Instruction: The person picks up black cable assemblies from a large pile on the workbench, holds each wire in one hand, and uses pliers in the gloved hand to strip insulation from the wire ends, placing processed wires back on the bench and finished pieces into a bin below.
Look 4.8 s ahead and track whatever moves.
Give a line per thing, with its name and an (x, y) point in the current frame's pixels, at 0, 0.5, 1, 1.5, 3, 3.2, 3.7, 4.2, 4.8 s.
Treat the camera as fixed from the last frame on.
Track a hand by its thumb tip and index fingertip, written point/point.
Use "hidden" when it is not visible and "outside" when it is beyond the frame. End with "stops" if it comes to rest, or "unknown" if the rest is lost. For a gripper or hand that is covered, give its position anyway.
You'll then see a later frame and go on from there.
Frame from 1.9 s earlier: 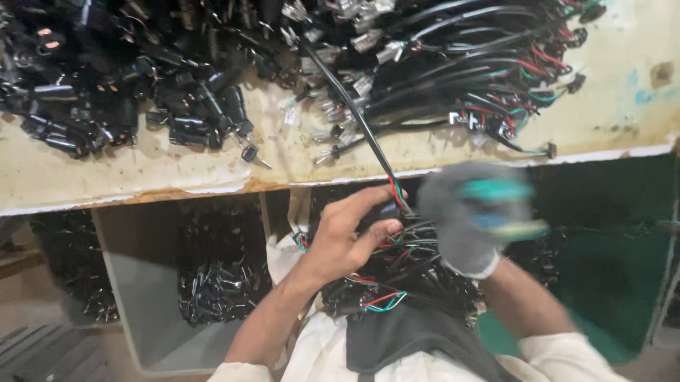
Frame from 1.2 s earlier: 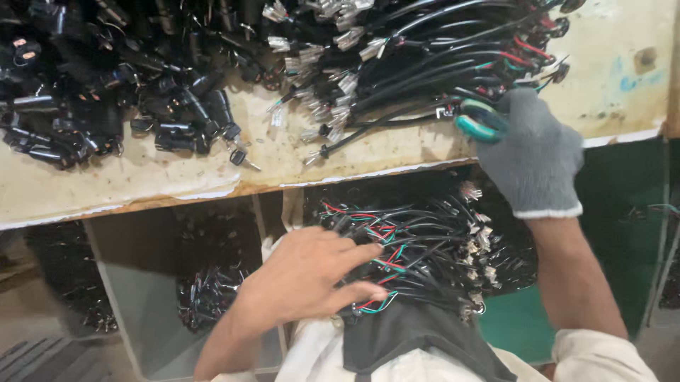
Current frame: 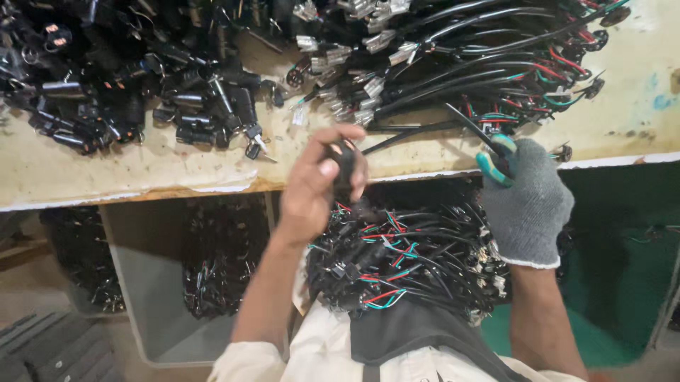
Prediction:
teal-handled pliers: (499, 160) (574, 178) (461, 226) (538, 181) (446, 157) (537, 154) (423, 274) (575, 257) (519, 220)
black ignition lock barrel: (342, 168) (391, 213) (392, 224) (386, 240) hidden hidden hidden hidden hidden
black cable with colored wires: (459, 116) (483, 119) (418, 149) (406, 170) hidden hidden hidden hidden hidden
black ignition lock barrel: hidden hidden hidden hidden (268, 109) (282, 116) (388, 224) (385, 239) (384, 238)
black cable with colored wires: hidden hidden hidden hidden (470, 81) (482, 77) (424, 120) (395, 125) (426, 136)
left hand: (330, 177)/(353, 152) (384, 226)/(399, 210) (404, 227)/(404, 201) (406, 259)/(406, 223) (288, 124)/(261, 98) (304, 135)/(283, 109) (400, 236)/(408, 205) (405, 257)/(409, 226) (392, 240)/(406, 216)
right hand: (486, 162)/(510, 156) (503, 174)/(520, 152) (426, 217)/(435, 211) (496, 201)/(490, 210) (446, 159)/(460, 138) (500, 150)/(519, 131) (424, 244)/(419, 237) (517, 240)/(505, 249) (430, 225)/(444, 225)

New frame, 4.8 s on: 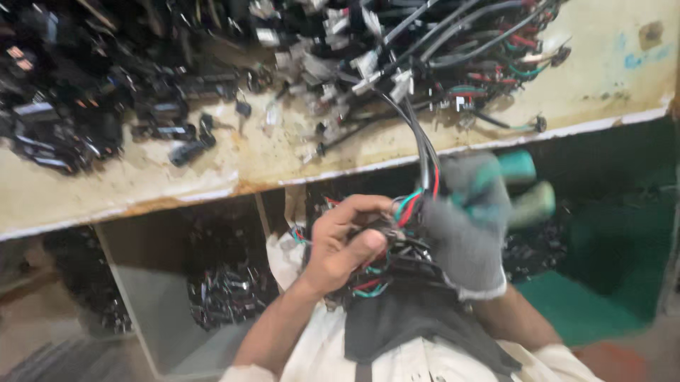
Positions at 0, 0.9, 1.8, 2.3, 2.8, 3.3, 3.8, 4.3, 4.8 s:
teal-handled pliers: (499, 194) (448, 124) (421, 255) (539, 209) (464, 83) (452, 97) (542, 122) (476, 157) (438, 135)
black ignition lock barrel: (372, 228) (366, 298) hidden hidden hidden hidden hidden hidden hidden
black cable with colored wires: (404, 122) (432, 276) hidden hidden hidden hidden hidden hidden hidden
black ignition lock barrel: (191, 151) (192, 144) (379, 206) (371, 223) (382, 253) (361, 302) (361, 302) (361, 302) hidden
black cable with colored wires: hidden (445, 63) (414, 117) (405, 135) (478, 260) (443, 286) stops
black ignition lock barrel: hidden hidden hidden hidden hidden hidden (211, 120) (341, 178) (377, 197)
black cable with colored wires: hidden hidden hidden hidden (378, 116) (378, 116) (378, 116) (390, 132) (366, 124)
left hand: (375, 228)/(389, 203) (206, 160)/(179, 135) (391, 216)/(398, 188) (388, 236)/(391, 205) (392, 271)/(430, 234) (290, 167)/(286, 141) (239, 124)/(208, 113) (362, 191)/(357, 171) (367, 202)/(384, 185)
right hand: (413, 210)/(427, 208) (447, 119)/(467, 108) (417, 212)/(420, 206) (479, 208)/(483, 202) (427, 87)/(437, 60) (468, 94)/(466, 77) (512, 112)/(518, 96) (474, 145)/(484, 120) (441, 128)/(441, 107)

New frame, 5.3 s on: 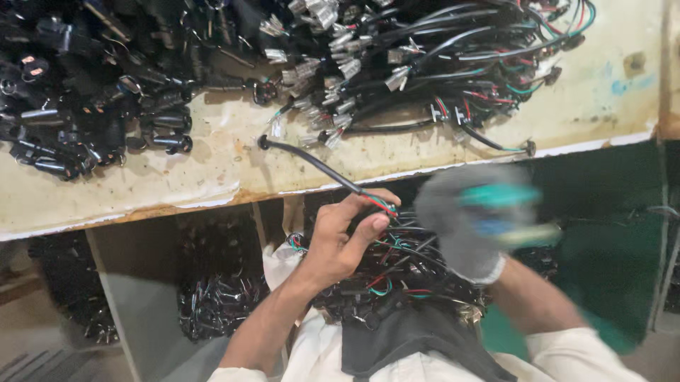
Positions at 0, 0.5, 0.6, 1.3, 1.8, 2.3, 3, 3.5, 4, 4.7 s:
teal-handled pliers: (497, 212) (507, 155) (481, 130) (424, 188) (415, 155) (423, 153) (486, 146) (432, 205) (510, 201) (529, 149)
black ignition lock barrel: (370, 216) (354, 231) (338, 238) hidden hidden hidden hidden hidden hidden hidden
black cable with colored wires: (321, 168) (346, 227) (470, 291) hidden hidden hidden hidden hidden hidden hidden
black ignition lock barrel: hidden hidden hidden (230, 110) hidden hidden (331, 225) (366, 226) (362, 233) (342, 291)
black cable with colored wires: hidden hidden hidden (399, 122) (397, 117) (401, 116) (417, 134) (379, 156) (374, 168) (422, 297)
left hand: (384, 221)/(391, 206) (384, 256)/(398, 204) (371, 270)/(382, 225) (243, 121)/(225, 108) (340, 157)/(341, 138) (359, 184)/(345, 158) (337, 239)/(335, 211) (381, 236)/(382, 200) (382, 247)/(380, 220) (362, 298)/(371, 257)
right hand: (447, 204)/(445, 203) (463, 141)/(477, 131) (454, 126)/(471, 108) (433, 175)/(429, 155) (409, 162)/(417, 135) (411, 157)/(425, 134) (439, 157)/(444, 163) (391, 220)/(391, 215) (465, 216)/(469, 214) (514, 163)/(519, 136)

